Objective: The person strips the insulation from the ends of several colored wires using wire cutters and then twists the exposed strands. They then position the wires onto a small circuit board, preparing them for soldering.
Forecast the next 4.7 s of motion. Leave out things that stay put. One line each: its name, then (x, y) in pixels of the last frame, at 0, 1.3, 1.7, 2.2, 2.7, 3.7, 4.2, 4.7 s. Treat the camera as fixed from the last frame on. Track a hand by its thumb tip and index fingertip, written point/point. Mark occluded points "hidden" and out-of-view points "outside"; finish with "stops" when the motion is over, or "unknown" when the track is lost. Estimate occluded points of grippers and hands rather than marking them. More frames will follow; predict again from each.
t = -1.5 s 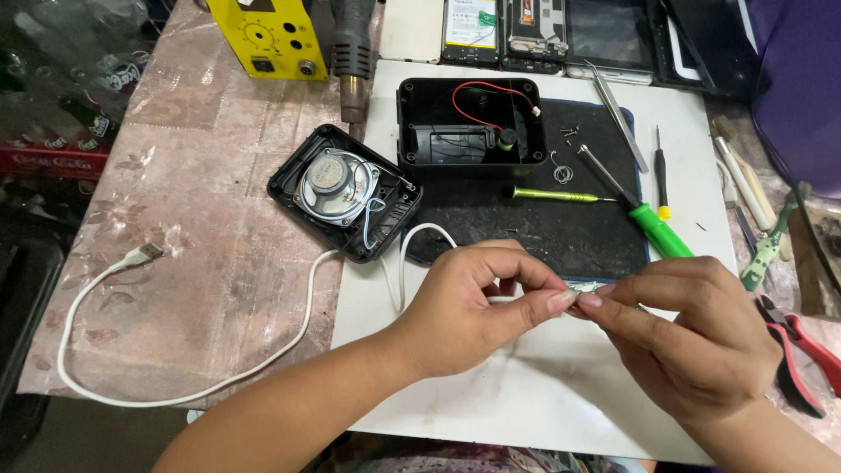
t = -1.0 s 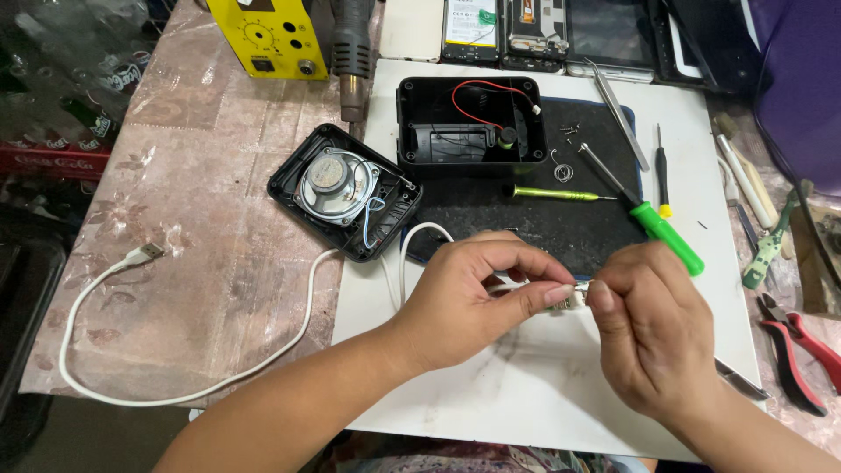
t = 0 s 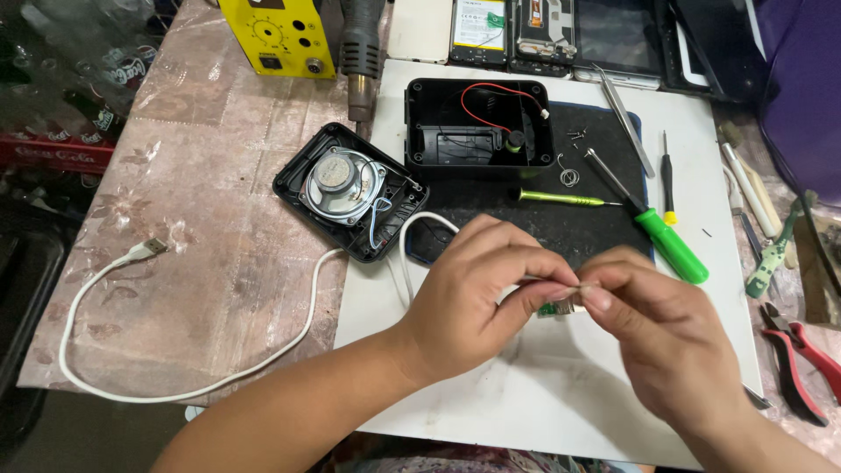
left hand: (559, 295)/(561, 279) (555, 278)/(561, 274) (560, 288)/(565, 280) (555, 285)/(556, 281) (561, 300)/(566, 292) (564, 301)/(568, 295) (555, 302)/(552, 287) (562, 311)/(561, 307)
right hand: (591, 295)/(576, 288) (584, 303)/(596, 294) (582, 289)/(595, 283) (591, 325)/(618, 313) (605, 290)/(615, 291) (578, 293)/(593, 277) (683, 285)/(654, 299) (589, 317)/(600, 292)

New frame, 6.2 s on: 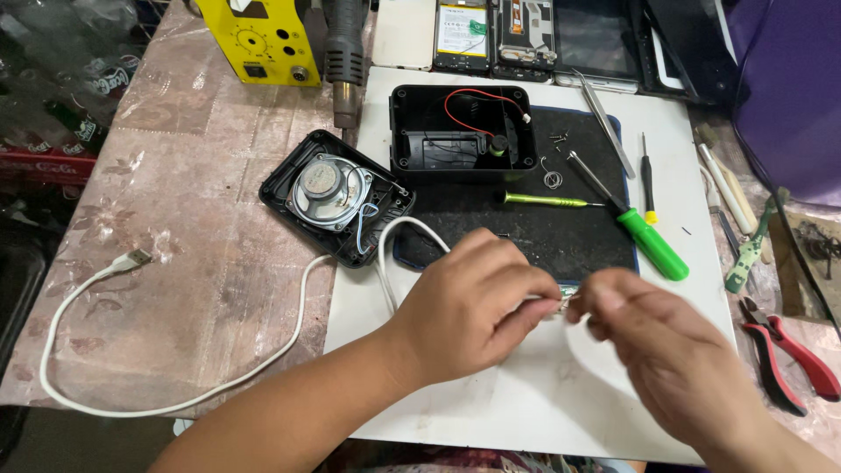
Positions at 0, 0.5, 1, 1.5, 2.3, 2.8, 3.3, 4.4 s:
left hand: (557, 308)/(549, 294) (556, 311)/(557, 311) (559, 317)/(556, 311) (550, 316)/(542, 309) (566, 323)/(550, 309) (553, 296)/(543, 297) (573, 318)/(564, 302) (571, 337)/(564, 324)
right hand: (617, 292)/(586, 302) (574, 306)/(582, 293) (580, 301)/(591, 295) (633, 287)/(619, 303) (590, 307)/(600, 314) (577, 307)/(592, 291) (619, 307)/(612, 329) (614, 326)/(589, 340)

